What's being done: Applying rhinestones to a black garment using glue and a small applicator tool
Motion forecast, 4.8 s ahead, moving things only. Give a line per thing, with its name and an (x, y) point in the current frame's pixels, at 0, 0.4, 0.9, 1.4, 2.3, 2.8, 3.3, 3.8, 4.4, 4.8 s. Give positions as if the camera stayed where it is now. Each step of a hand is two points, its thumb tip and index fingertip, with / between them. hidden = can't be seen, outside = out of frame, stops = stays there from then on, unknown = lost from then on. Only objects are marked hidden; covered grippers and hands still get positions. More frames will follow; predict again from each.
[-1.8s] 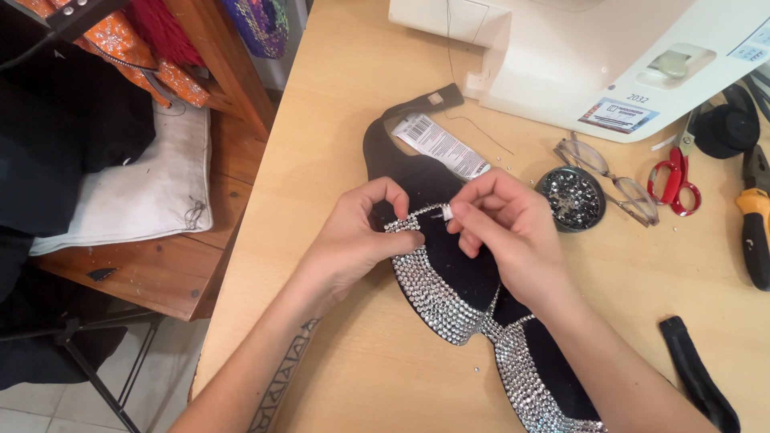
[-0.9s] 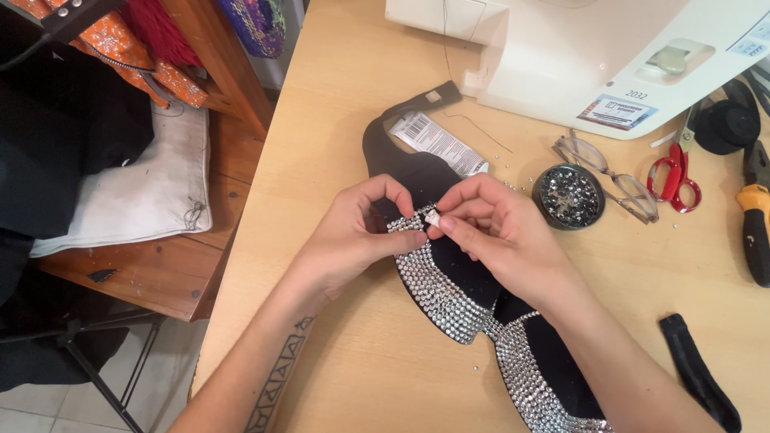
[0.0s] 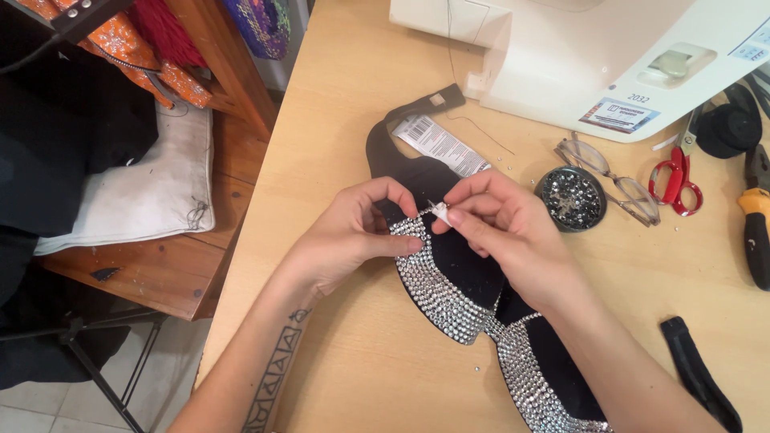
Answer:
small white applicator tool: (440, 212) (433, 221) (431, 225) (439, 225) (495, 192) (545, 200) (532, 205) (500, 205) stops
white glue tube: (443, 146) (443, 146) (443, 146) (443, 146) (443, 146) (443, 146) (443, 146) (428, 156) stops
left hand: (420, 247)/(414, 213) (419, 248)/(414, 214) (419, 248)/(414, 213) (418, 251)/(413, 216) (418, 237)/(391, 223) (364, 185)/(337, 195) (456, 199)/(459, 160) (447, 193)/(437, 172) (444, 189)/(440, 174) (440, 187)/(437, 175)
right hand: (450, 216)/(446, 202) (439, 226)/(436, 212) (437, 231)/(436, 215) (446, 227)/(443, 215) (504, 197)/(506, 185) (551, 210)/(549, 202) (537, 217)/(537, 205) (507, 217)/(504, 204) (512, 214)/(507, 205) (514, 214)/(508, 205)

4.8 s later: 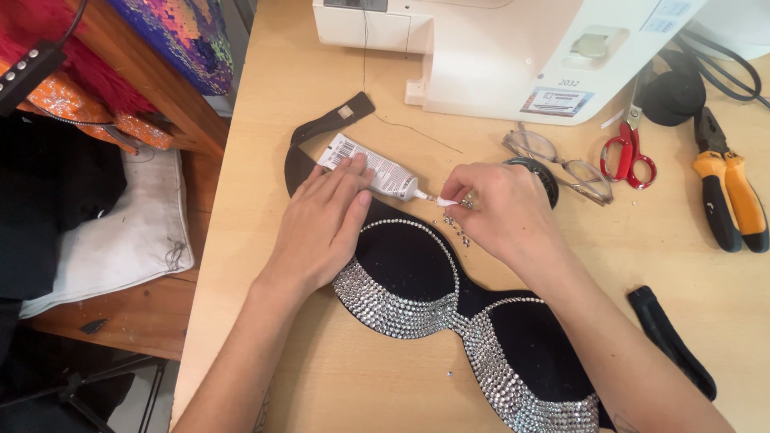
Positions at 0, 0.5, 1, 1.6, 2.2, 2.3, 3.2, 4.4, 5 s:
small white applicator tool: (446, 202) (448, 200) (446, 201) (517, 227) (513, 215) (504, 217) hidden (398, 206) (400, 203)
left hand: (369, 195)/(373, 183) (369, 192)/(373, 182) (369, 196)/(373, 177) (349, 189)/(347, 191) (334, 186)/(338, 188) (340, 185)/(343, 188) (340, 187)/(346, 190) (302, 185)/(300, 214) (351, 258)/(314, 221)
right hand: (456, 210)/(449, 202) (457, 209)/(450, 200) (456, 210)/(448, 200) (555, 222)/(532, 234) (565, 211)/(517, 218) (515, 213)/(512, 218) (502, 201)/(499, 210) (408, 209)/(392, 213) (413, 206)/(395, 203)

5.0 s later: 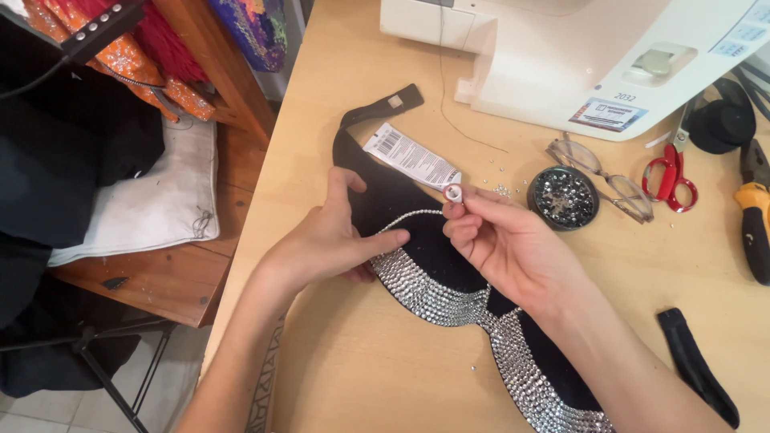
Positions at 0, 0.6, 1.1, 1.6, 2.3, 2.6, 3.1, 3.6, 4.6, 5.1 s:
black rhinestone bra: (492, 313) (493, 311) (488, 312) (488, 314) (470, 283) (470, 282) (478, 297) (476, 299) stops
small white applicator tool: (452, 192) (441, 203) (439, 209) (443, 210) (477, 186) (475, 188) (451, 207) (445, 213) (434, 221) (434, 223)
left hand: (401, 239)/(364, 200) (370, 200)/(346, 189) (392, 229)/(345, 159) (361, 183)/(341, 174) (382, 192)/(335, 146) (411, 224)/(372, 154) (433, 259)/(428, 176) (425, 239)/(419, 176) (424, 230)/(420, 170) (422, 230)/(416, 172)
right hand: (465, 197)/(446, 192) (459, 211)/(447, 197) (456, 214)/(447, 203) (460, 215)/(452, 202) (495, 199)/(488, 181) (496, 195)/(489, 183) (459, 211)/(463, 201) (456, 212)/(451, 205) (447, 217)/(439, 221) (443, 221)/(445, 221)

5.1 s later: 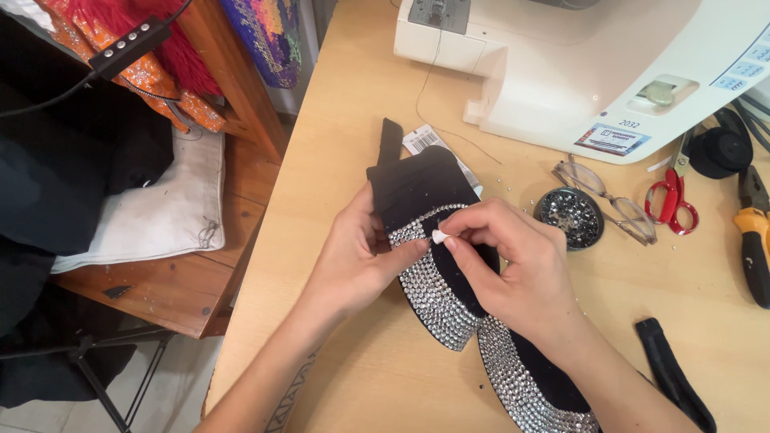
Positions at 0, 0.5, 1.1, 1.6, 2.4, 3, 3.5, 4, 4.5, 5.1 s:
small white applicator tool: (439, 236) (435, 238) (469, 224) (460, 224) (434, 232) (439, 226) (432, 238) (431, 242) (429, 244) (445, 226)
left hand: (427, 242)/(422, 186) (427, 241)/(421, 184) (415, 241)/(414, 180) (432, 239)/(421, 174) (419, 232)/(425, 181) (418, 232)/(416, 185) (418, 236)/(419, 185) (419, 236)/(417, 189) (418, 239)/(419, 184) (416, 231)/(421, 182)
right hand: (448, 234)/(450, 234) (450, 237)/(448, 243) (471, 234)/(481, 215) (462, 236)/(478, 233) (442, 237)/(443, 238) (445, 240)/(451, 228) (442, 246)/(443, 239) (442, 249)/(440, 245) (439, 251)/(438, 247) (452, 240)/(457, 229)

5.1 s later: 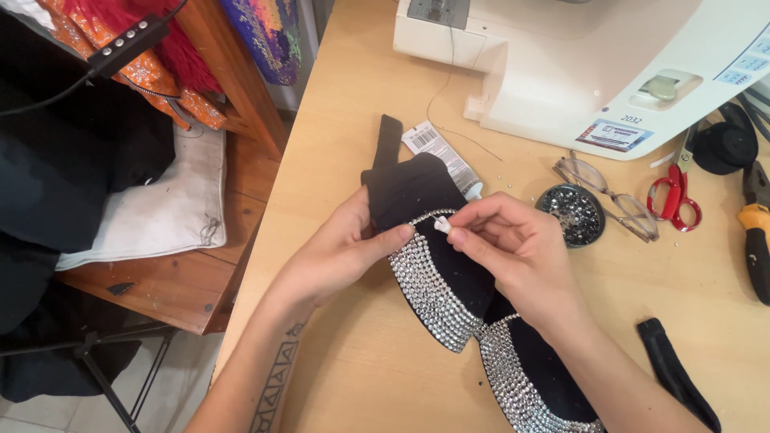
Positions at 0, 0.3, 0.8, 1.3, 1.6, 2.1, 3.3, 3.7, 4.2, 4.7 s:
small white applicator tool: (443, 224) (440, 222) (536, 217) (505, 211) (497, 213) (495, 210) (500, 208) (503, 196) (517, 199) (528, 198)
left hand: (413, 228)/(419, 179) (400, 222)/(414, 191) (378, 210)/(331, 227) (474, 190)/(466, 163) (466, 186)/(462, 177) (463, 178)/(464, 176) (458, 184)/(459, 179) (454, 177)/(460, 174) (454, 170)/(450, 186) (469, 190)/(470, 202)
right hand: (450, 238)/(456, 226) (448, 235)/(453, 226) (549, 220)/(538, 219) (506, 220)/(504, 207) (501, 222)/(499, 208) (498, 222)/(497, 208) (505, 219)/(503, 204) (508, 207)/(508, 189) (528, 193)/(520, 188) (542, 191)/(533, 181)

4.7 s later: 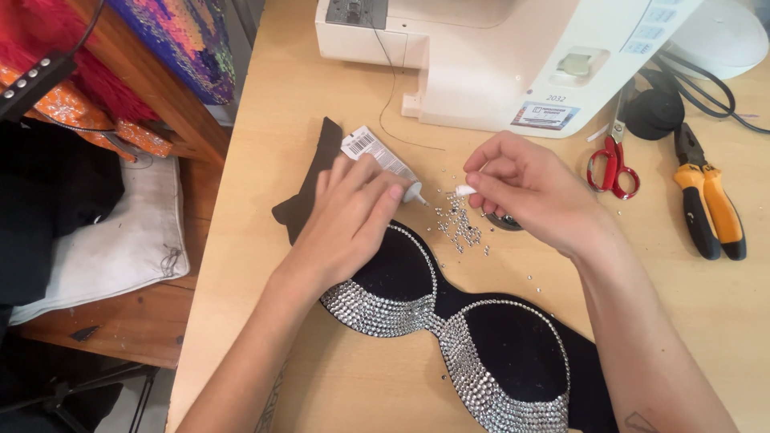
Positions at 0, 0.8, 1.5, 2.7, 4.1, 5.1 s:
black rhinestone bra: (440, 313) (440, 313) (440, 313) (440, 313) (446, 329) (450, 326)
small white applicator tool: (464, 190) (483, 221) (480, 223) (374, 186) (400, 203) (395, 223)
left hand: (397, 191)/(406, 202) (386, 193)/(367, 203) (382, 194)/(363, 206) (284, 195)/(290, 220) (346, 267)/(355, 216) (355, 274)/(359, 236)
right hand: (475, 182)/(467, 173) (495, 224)/(487, 217) (490, 225)/(484, 220) (380, 178)/(372, 185) (410, 189)/(394, 194) (396, 197)/(392, 218)

